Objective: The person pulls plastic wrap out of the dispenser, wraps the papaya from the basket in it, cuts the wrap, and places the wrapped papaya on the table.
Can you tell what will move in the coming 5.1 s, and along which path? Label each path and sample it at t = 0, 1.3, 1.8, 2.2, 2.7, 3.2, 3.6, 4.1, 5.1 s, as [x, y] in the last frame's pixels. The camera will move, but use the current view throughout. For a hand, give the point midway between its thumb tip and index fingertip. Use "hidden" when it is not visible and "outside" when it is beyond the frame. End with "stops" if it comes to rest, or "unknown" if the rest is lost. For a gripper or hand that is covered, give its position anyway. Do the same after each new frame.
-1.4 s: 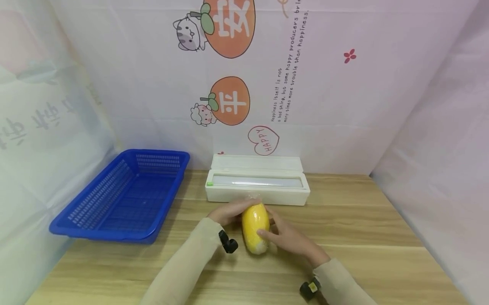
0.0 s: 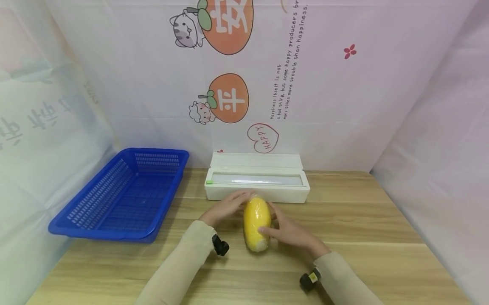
left hand: [260, 194] [263, 197] [263, 195] [263, 197] [263, 200] [263, 200] [265, 206] [263, 216] [254, 215]
right hand: [269, 214] [264, 212] [263, 211] [265, 210] [266, 209] [266, 210] [267, 209] [267, 209] [264, 228]

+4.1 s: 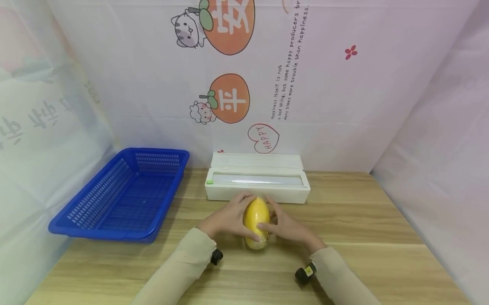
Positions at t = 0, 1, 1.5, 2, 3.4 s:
left hand: [263, 216] [254, 215] [253, 214] [253, 215] [258, 217]
right hand: [267, 209] [265, 228] [265, 225] [270, 218] [271, 208]

